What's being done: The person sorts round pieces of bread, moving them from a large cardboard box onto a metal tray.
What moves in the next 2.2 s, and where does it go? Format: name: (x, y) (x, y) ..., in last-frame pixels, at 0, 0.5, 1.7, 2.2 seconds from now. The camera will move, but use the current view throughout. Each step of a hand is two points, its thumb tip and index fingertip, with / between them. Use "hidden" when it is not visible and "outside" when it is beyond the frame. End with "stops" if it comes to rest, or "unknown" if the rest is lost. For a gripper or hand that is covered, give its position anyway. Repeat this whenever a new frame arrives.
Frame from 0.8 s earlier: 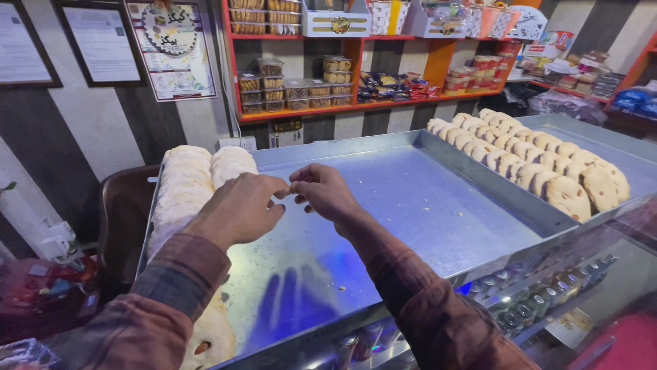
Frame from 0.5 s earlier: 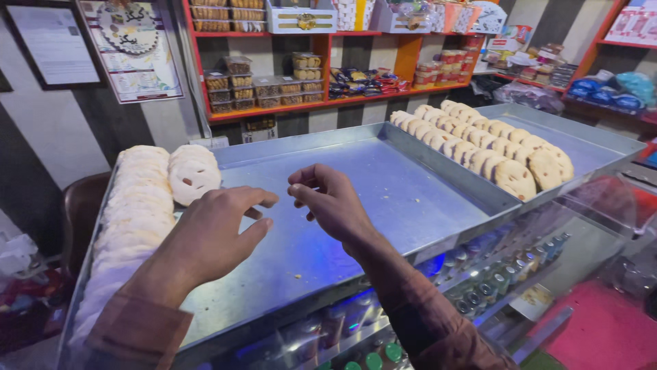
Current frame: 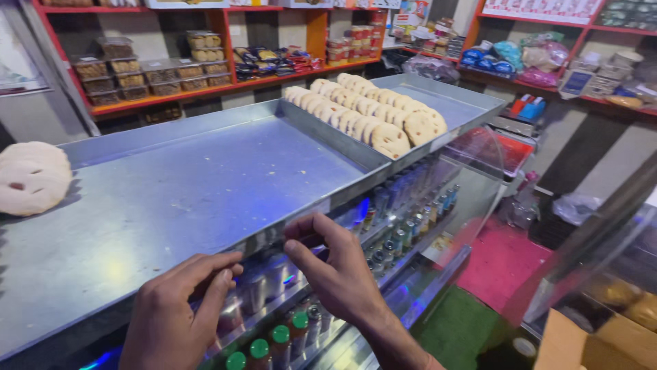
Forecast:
left hand: (229, 272)/(243, 258) (390, 329)/(383, 343) outside outside
right hand: (288, 243)/(284, 239) (467, 333)/(463, 332) outside outside

